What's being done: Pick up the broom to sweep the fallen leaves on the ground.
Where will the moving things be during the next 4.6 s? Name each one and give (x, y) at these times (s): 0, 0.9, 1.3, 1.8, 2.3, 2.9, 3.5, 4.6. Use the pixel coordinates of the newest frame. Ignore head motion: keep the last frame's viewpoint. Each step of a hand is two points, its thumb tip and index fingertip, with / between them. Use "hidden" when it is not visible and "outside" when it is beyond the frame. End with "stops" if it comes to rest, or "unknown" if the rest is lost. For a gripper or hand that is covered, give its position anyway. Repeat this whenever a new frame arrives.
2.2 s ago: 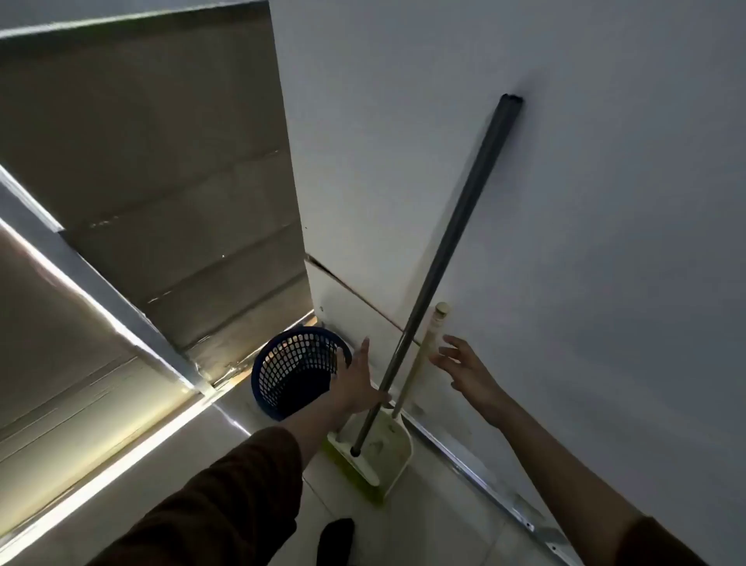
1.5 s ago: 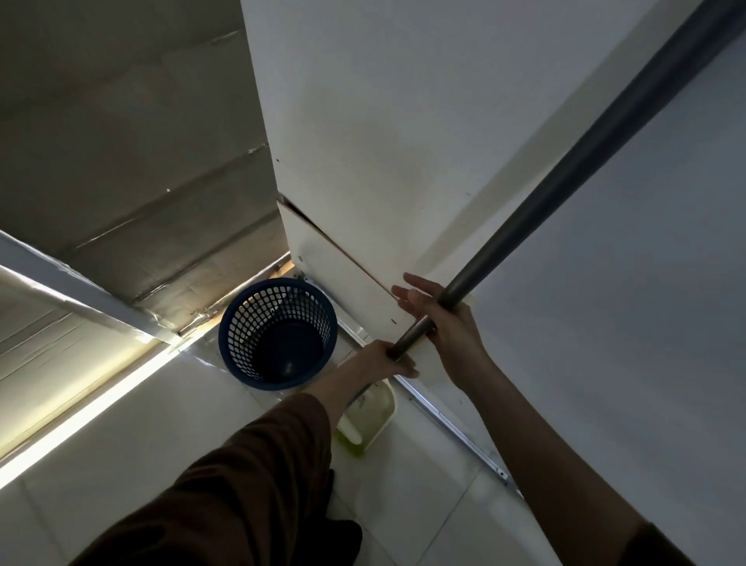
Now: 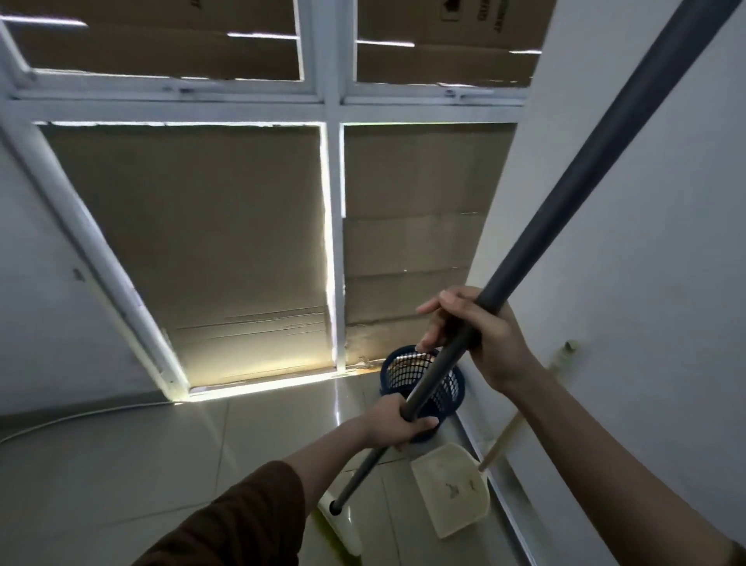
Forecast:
broom with gray handle and green bristles: (434, 376) outside outside hidden hidden hidden hidden hidden
left hand: (436, 422)/(416, 432) outside outside outside outside unknown
right hand: (439, 293)/(419, 307) outside unknown

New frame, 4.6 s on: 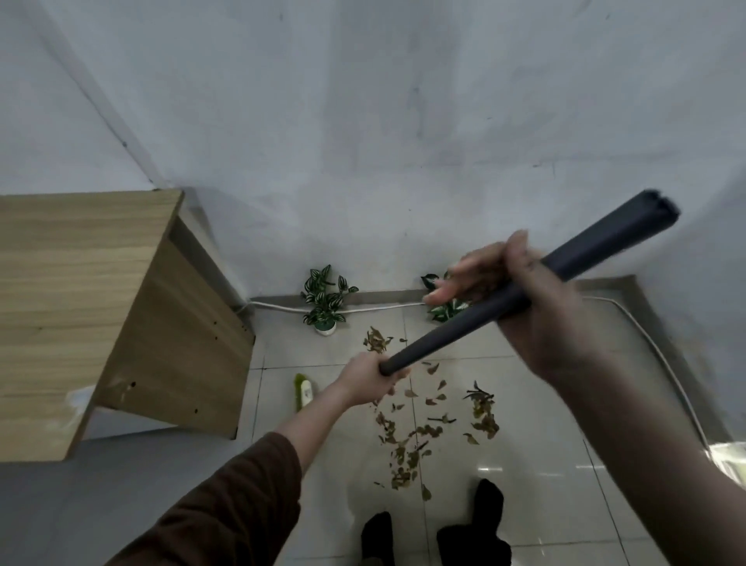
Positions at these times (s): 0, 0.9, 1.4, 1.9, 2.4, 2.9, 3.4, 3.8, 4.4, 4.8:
broom with gray handle and green bristles: (420, 349) (550, 283) (546, 261) (563, 283) (627, 307) (583, 442) (534, 482) (630, 378) (634, 337) (627, 338)
dry brown leaves: (420, 418) (420, 418) (420, 418) (420, 418) (510, 413) (511, 483) (511, 483) (581, 437) (585, 416) (585, 416)
left hand: (408, 371)/(402, 377) (511, 323)/(509, 328) (495, 298)/(488, 297) (515, 311)/(512, 306) (565, 343)/(561, 331) (526, 451)/(515, 429) (491, 489)/(483, 471) (573, 400)/(568, 393) (572, 378)/(557, 374) (572, 375)/(575, 385)
right hand: (509, 234)/(448, 272) (645, 152)/(603, 194) (659, 166)/(613, 195) (664, 193)/(629, 230) outside outside (654, 431)/(627, 497) outside/(736, 324) outside (717, 224)/(726, 277)

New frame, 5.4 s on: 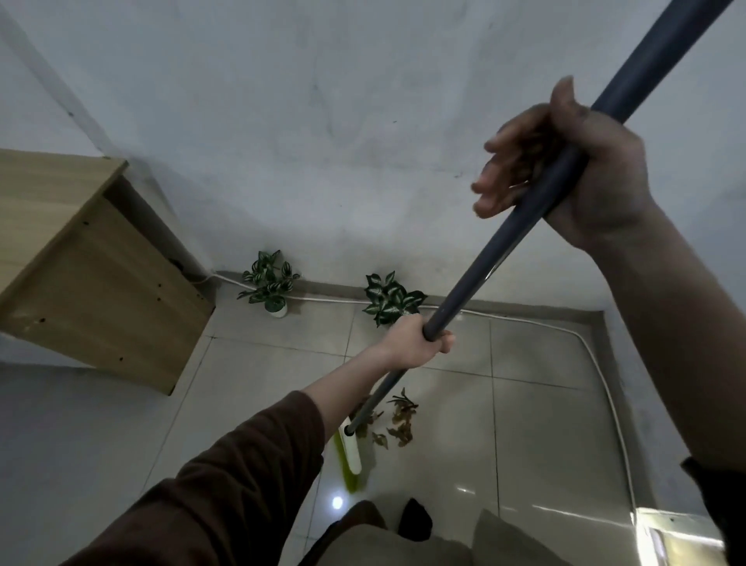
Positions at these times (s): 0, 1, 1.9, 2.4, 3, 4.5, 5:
broom with gray handle and green bristles: (460, 294) (409, 314) (284, 288) (235, 303) (273, 341) (373, 413) outside
dry brown leaves: (390, 422) (338, 400) (171, 376) (143, 395) (350, 426) stops
left hand: (447, 339)/(448, 345) (438, 360)/(442, 360) (341, 319)/(347, 319) (305, 331)/(305, 335) (332, 386)/(347, 373) (412, 447)/(431, 450) outside
right hand: (542, 81)/(486, 147) (356, 197)/(336, 232) (171, 202)/(177, 238) (90, 229)/(104, 271) (151, 219)/(157, 273) (302, 273)/(291, 256) unknown

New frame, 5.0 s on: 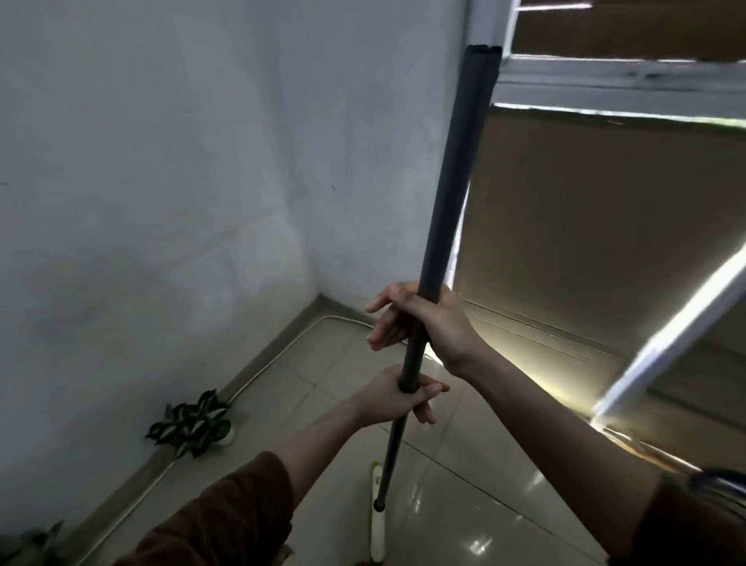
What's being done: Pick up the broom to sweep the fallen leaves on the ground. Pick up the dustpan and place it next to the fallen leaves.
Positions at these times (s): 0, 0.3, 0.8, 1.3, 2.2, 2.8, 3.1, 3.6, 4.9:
broom with gray handle and green bristles: (415, 354) (594, 416) outside outside hidden outside outside hidden (494, 470)
cream long-handled dustpan: hidden outside outside outside outside outside outside outside (370, 515)
left hand: (441, 387)/(447, 391) (606, 462)/(605, 461) outside outside outside outside outside outside (365, 342)/(370, 362)
right hand: (385, 283)/(366, 308) (605, 324)/(565, 355) outside outside unknown

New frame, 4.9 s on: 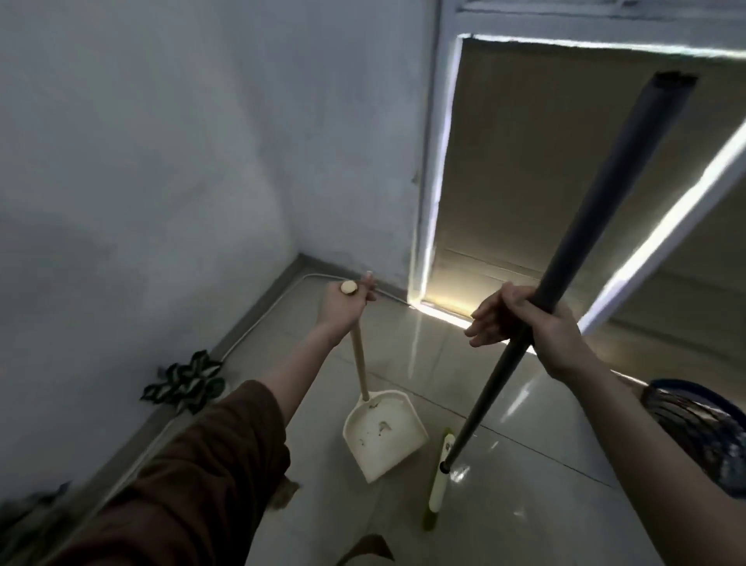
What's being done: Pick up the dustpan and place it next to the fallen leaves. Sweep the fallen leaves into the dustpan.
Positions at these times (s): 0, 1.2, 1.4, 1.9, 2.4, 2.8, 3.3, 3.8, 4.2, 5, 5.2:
broom with gray handle and green bristles: (509, 362) (148, 427) (144, 431) (145, 421) (157, 416) (158, 422) (165, 394) (186, 325) (138, 306) (61, 394) (58, 412)
cream long-handled dustpan: (384, 431) outside outside outside outside outside (240, 544) stops
dry brown leaves: (283, 492) (283, 492) (283, 492) (283, 492) (283, 492) (283, 492) (283, 492) (283, 492) (283, 492) (283, 492) (178, 489)
left hand: (371, 275)/(377, 294) outside outside outside outside outside (160, 467)/(138, 457) (249, 353)/(256, 347) (204, 322)/(216, 336) (137, 385)/(141, 382) (136, 399)/(141, 396)
right hand: (502, 282)/(479, 315) (103, 364)/(108, 383) (99, 367)/(103, 385) (104, 364)/(105, 383) (125, 360)/(120, 380) (121, 361)/(117, 382) (112, 356)/(106, 360) (48, 233)/(43, 242) outside outside outside

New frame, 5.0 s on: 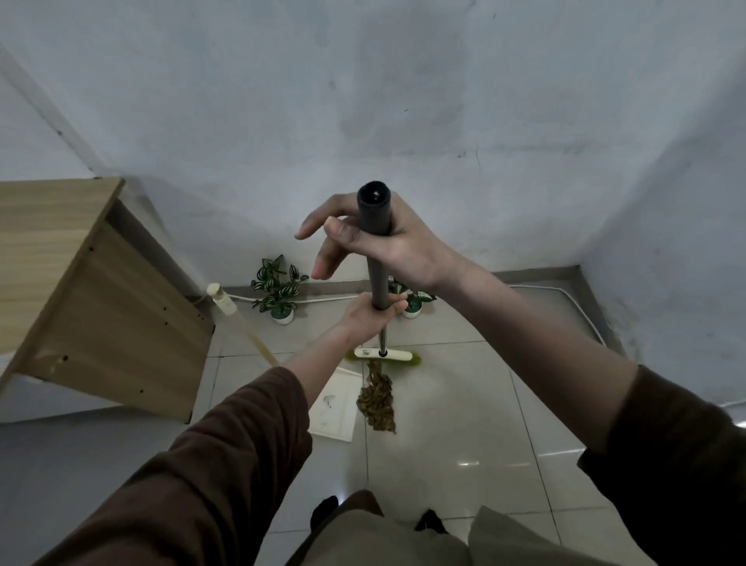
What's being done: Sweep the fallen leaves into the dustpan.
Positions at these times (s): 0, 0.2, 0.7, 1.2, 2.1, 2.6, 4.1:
broom with gray handle and green bristles: (379, 282) (368, 294) (360, 327) (370, 342) (311, 353) (268, 336) (247, 352)
dry brown leaves: (377, 399) (365, 403) (339, 424) (322, 448) (307, 434) (253, 440) (241, 458)
left hand: (407, 303)/(408, 299) (399, 313)/(400, 310) (399, 350)/(405, 346) (416, 364)/(417, 370) (348, 378)/(341, 371) (308, 363)/(319, 354) (302, 373)/(302, 367)
right hand: (327, 222)/(304, 233) (299, 239)/(283, 254) (275, 248)/(256, 256) (284, 215)/(262, 240) (210, 204)/(200, 223) (147, 170)/(132, 201) (86, 214)/(79, 248)

